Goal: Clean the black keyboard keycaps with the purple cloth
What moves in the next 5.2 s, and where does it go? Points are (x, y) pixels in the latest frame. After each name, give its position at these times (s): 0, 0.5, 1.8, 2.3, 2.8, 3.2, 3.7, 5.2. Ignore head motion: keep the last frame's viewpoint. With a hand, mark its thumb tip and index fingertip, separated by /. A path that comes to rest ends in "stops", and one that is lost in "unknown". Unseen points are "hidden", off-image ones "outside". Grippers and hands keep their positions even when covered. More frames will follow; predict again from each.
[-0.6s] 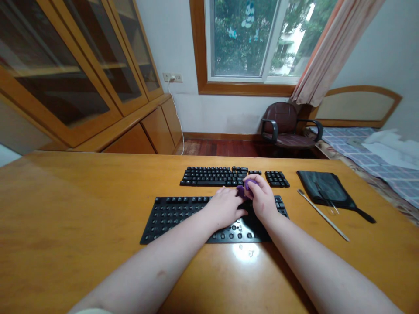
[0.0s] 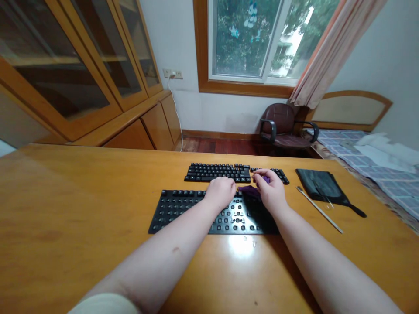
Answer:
purple cloth: (252, 191) (267, 188) hidden (255, 154) (253, 188) (261, 183) (254, 191) (247, 193)
wide black keycap: (246, 167) (246, 167) (245, 163) (244, 155) (241, 182) (245, 179) (248, 187) (245, 184)
left hand: (234, 184)/(232, 188) (234, 184)/(234, 189) (233, 184)/(234, 188) (235, 182)/(235, 179) (241, 187)/(245, 180) (240, 185)/(243, 178) (244, 190)/(248, 183) (245, 192)/(244, 187)
right hand: (255, 175)/(252, 175) (259, 186)/(263, 189) (246, 163)/(247, 163) (245, 157)/(246, 157) (244, 185)/(244, 184) (257, 179)/(259, 176) (257, 179)/(254, 181) (248, 185)/(246, 182)

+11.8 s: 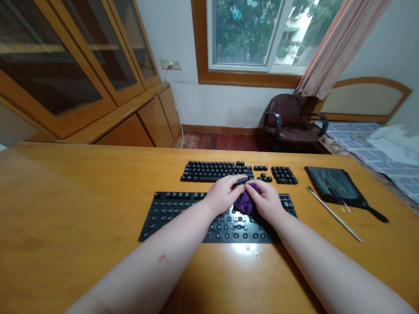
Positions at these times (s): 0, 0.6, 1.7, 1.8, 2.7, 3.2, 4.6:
purple cloth: (245, 201) (249, 198) (253, 195) (253, 193) (251, 196) (251, 200) (248, 200)
wide black keycap: (241, 181) (242, 180) (248, 187) (248, 186) (245, 180) (244, 177) (247, 180)
left hand: (243, 186)/(248, 178) (242, 185)/(245, 173) (245, 192)/(248, 188) (244, 191)/(247, 187) (243, 187)/(245, 173) (242, 183)/(244, 172) (244, 183)/(245, 176)
right hand: (246, 186)/(242, 187) (253, 182)/(247, 181) (252, 184)/(246, 178) (248, 187)/(244, 176) (248, 186)/(248, 181) (252, 187)/(248, 185) (248, 188)/(250, 187)

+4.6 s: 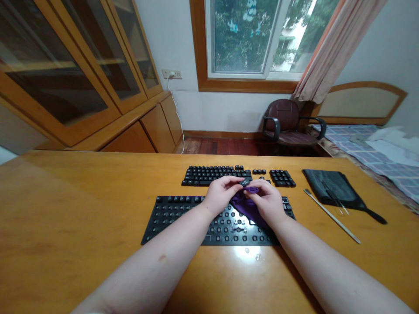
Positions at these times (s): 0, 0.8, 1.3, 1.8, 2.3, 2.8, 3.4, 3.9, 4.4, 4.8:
purple cloth: (247, 202) (246, 201) (246, 203) (247, 204) (248, 203) (252, 207) (252, 207) (258, 229) stops
wide black keycap: (245, 183) (245, 185) (243, 186) (241, 194) (242, 184) (238, 180) (244, 185) (281, 207) (239, 207) (238, 207)
left hand: (242, 186)/(244, 180) (243, 188)/(248, 180) (240, 185)/(246, 176) (242, 189)/(245, 174) (239, 183)/(245, 176) (239, 185)/(239, 178) (241, 187)/(242, 181) (232, 179)/(238, 181) (233, 179)/(238, 182) (235, 181)/(240, 184)
right hand: (246, 191)/(249, 190) (248, 188)/(246, 183) (246, 193)/(247, 185) (241, 202)/(241, 189) (251, 184)/(251, 181) (260, 187)/(266, 188) (248, 190)/(247, 182) (276, 204)/(264, 204) (245, 210)/(243, 206) (243, 210)/(243, 206)

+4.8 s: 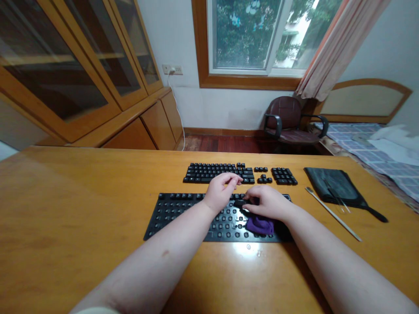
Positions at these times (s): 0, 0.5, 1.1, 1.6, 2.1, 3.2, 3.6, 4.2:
right hand: (245, 207)/(245, 204) (245, 206)/(239, 200) (247, 207)/(242, 204) (246, 208)/(242, 204) (247, 207)/(244, 204) (244, 205)/(243, 209) (245, 205)/(249, 211) (242, 198)/(239, 192)

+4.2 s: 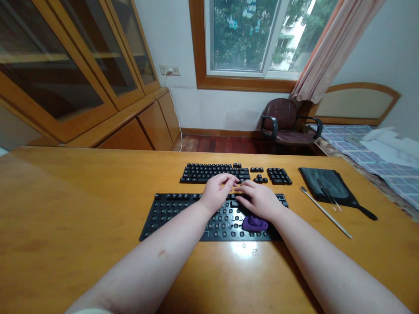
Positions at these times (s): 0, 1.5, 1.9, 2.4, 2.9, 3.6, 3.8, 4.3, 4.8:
purple cloth: (255, 224) (255, 224) (255, 224) (255, 224) (255, 224) (243, 198) (245, 195) stops
small black keycap: (240, 165) (240, 165) (240, 163) (236, 159) (244, 187) (244, 184) (244, 184) (243, 185) hidden
left hand: (234, 179)/(238, 182) (230, 176)/(235, 178) (230, 175)/(235, 178) (231, 177)/(233, 170) (243, 189)/(246, 184) (242, 188)/(244, 182) (241, 187)/(244, 182) stops
right hand: (238, 198)/(235, 192) (248, 164)/(247, 163) (238, 164)/(239, 164) (236, 158)/(236, 154) (247, 194)/(251, 193) (252, 186)/(251, 183) (251, 186)/(251, 181) (248, 187)/(244, 183) (247, 188)/(246, 183)

